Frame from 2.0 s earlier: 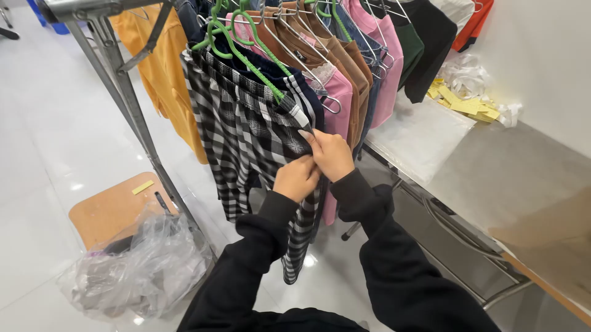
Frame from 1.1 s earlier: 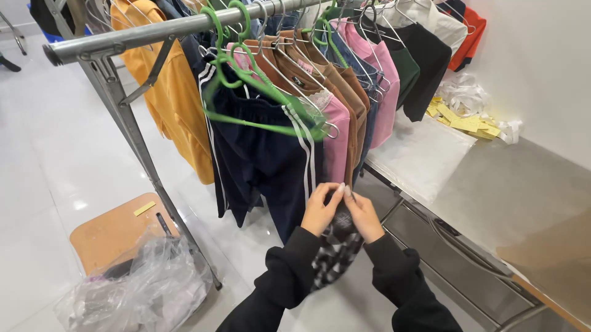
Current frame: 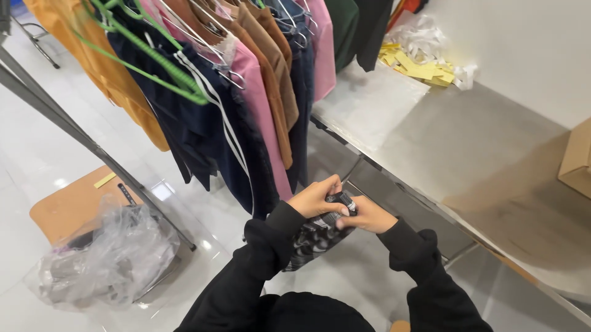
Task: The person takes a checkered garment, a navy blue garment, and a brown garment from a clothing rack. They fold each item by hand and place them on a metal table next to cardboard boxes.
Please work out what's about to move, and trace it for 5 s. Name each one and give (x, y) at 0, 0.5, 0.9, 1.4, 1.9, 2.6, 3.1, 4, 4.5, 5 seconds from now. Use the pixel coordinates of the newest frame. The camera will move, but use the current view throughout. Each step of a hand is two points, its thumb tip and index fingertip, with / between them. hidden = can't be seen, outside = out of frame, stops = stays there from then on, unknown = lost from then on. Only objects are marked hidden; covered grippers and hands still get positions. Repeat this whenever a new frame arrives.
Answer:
black and white checkered pants: (321, 231) (351, 226) (376, 227) (371, 231) (367, 214) (371, 218) (340, 228) (350, 227) (364, 223) (364, 229)
left hand: (348, 212)/(337, 196) (305, 204)/(300, 203) (319, 206)/(331, 171) (320, 188)/(318, 182) (362, 182)/(356, 183) (376, 225)/(352, 195) (343, 183)/(322, 173) (334, 202)/(332, 193) (340, 183)/(336, 184) (363, 205)/(354, 187)
right hand: (338, 227)/(346, 221) (427, 190)/(427, 191) (452, 198)/(458, 214) (443, 199)/(443, 211) (388, 194)/(387, 193) (395, 191)/(387, 189) (377, 208)/(378, 211) (383, 221)/(391, 216) (399, 187)/(398, 192) (396, 191)/(401, 196)

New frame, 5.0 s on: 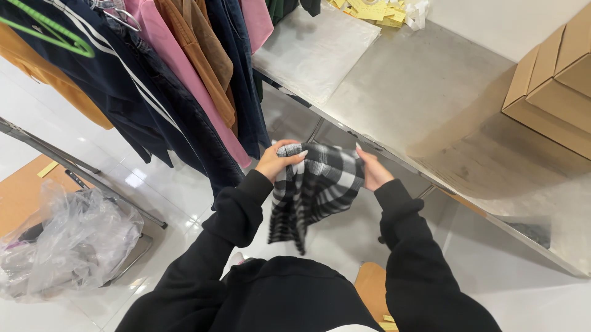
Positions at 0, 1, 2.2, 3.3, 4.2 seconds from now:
black and white checkered pants: (314, 183) (304, 193) (306, 185) (304, 172) (309, 166)
left hand: (308, 157)/(300, 142) (304, 174)/(299, 152) (277, 150)/(256, 133) (272, 132)/(291, 141) (306, 138)/(292, 147)
right hand: (341, 140)/(352, 146) (327, 174)/(310, 151) (326, 147)/(324, 152) (329, 154)/(327, 153) (344, 151)/(357, 141)

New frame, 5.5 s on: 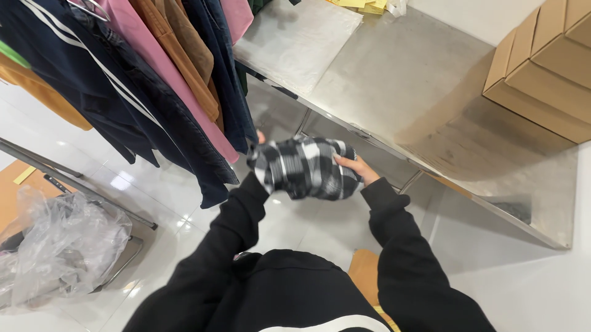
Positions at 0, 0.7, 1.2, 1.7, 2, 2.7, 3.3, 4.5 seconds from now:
black and white checkered pants: (307, 169) (332, 156) (355, 87) (397, 61) (419, 32) (419, 19) (421, 13) (421, 13)
left hand: (263, 127)/(305, 139) (311, 179)/(310, 144) (355, 77)/(348, 86) (399, 49)/(392, 58) (375, 13)/(374, 24) (367, 14)/(371, 22) (335, 1)/(341, 8) (218, 77)/(228, 80)
right hand: (331, 156)/(328, 149) (339, 140)/(336, 146) (381, 101)/(384, 93) (399, 66)/(409, 76) (420, 37)/(415, 46) (400, 38)/(408, 26) outside (263, 75)/(259, 72)

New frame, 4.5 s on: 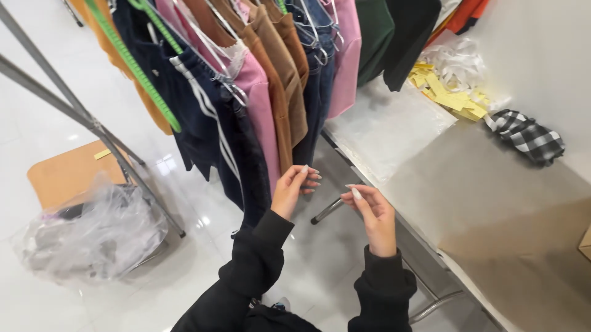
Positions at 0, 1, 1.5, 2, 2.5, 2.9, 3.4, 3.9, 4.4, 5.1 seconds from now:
navy pants with white stripes: (208, 124) (181, 102) (194, 100) (236, 197) (293, 256) (356, 274) (368, 258) (362, 265) (344, 261) (352, 259)
left hand: (305, 168)/(313, 171) (245, 125)/(249, 130) (232, 122)/(240, 130) (252, 143)/(254, 141) (332, 238)/(340, 219) (326, 223)/(333, 216) (396, 228)/(384, 221) (362, 212)/(351, 204) (362, 231)/(354, 220) (375, 219)/(371, 209)
right hand: (356, 194)/(351, 186) (204, 83)/(199, 64) (231, 108)/(243, 105) (268, 186)/(277, 187) (331, 228)/(336, 225) (431, 286)/(445, 288) (412, 256)/(441, 256) (403, 279)/(418, 261) (369, 242)/(384, 240) (388, 230)/(390, 234)

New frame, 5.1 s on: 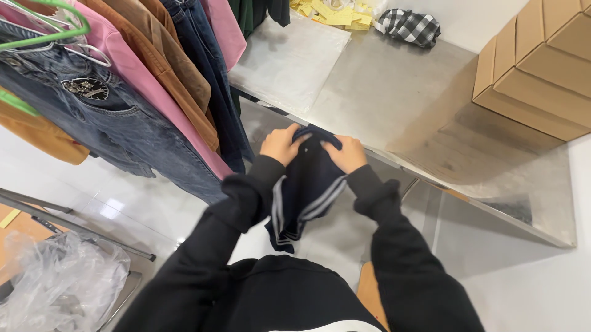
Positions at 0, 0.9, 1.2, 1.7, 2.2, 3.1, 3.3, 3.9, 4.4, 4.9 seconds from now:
navy pants with white stripes: (305, 184) (296, 182) (292, 180) (308, 186) (325, 171) (308, 189) (305, 184) (321, 182) (320, 175) (321, 180)
left hand: (306, 138)/(300, 133) (284, 132)/(277, 134) (285, 132)/(278, 134) (303, 138)/(303, 144) (329, 143)/(322, 144) (282, 134)/(279, 146) (284, 128)/(285, 135) (298, 147)/(283, 141) (315, 164)/(277, 122) (313, 168)/(311, 149)
right hand: (321, 144)/(325, 147) (301, 155)/(301, 147) (290, 154)/(295, 149) (326, 161)/(323, 146) (408, 141)/(368, 119) (346, 165)/(366, 148) (339, 168)/(342, 156) (377, 128)/(381, 132) (347, 151)/(349, 144) (335, 185)/(350, 146)

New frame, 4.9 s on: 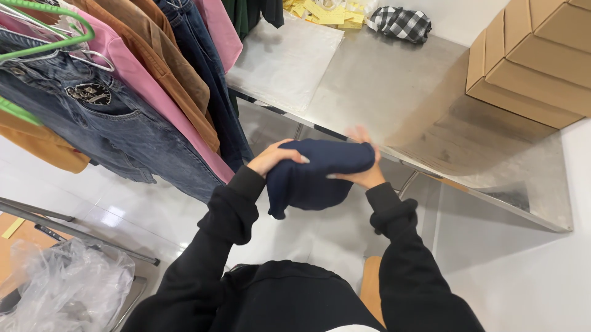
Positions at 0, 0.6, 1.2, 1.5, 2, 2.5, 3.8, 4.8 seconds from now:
navy pants with white stripes: (319, 172) (317, 172) (314, 165) (317, 163) (315, 163) (341, 151) (320, 168) (338, 146)
left hand: (310, 159)/(307, 142) (305, 142)/(292, 138) (300, 162)/(261, 117) (299, 164)/(281, 112) (307, 132)/(295, 134) (319, 172)/(310, 157) (311, 138)/(309, 146) (318, 152)/(335, 161)
right hand: (333, 177)/(345, 138) (346, 133)/(338, 135) (341, 142)/(339, 147) (345, 145)/(342, 150) (332, 166)/(346, 140) (364, 121)/(364, 122) (331, 157)/(352, 142) (369, 145)/(360, 145)

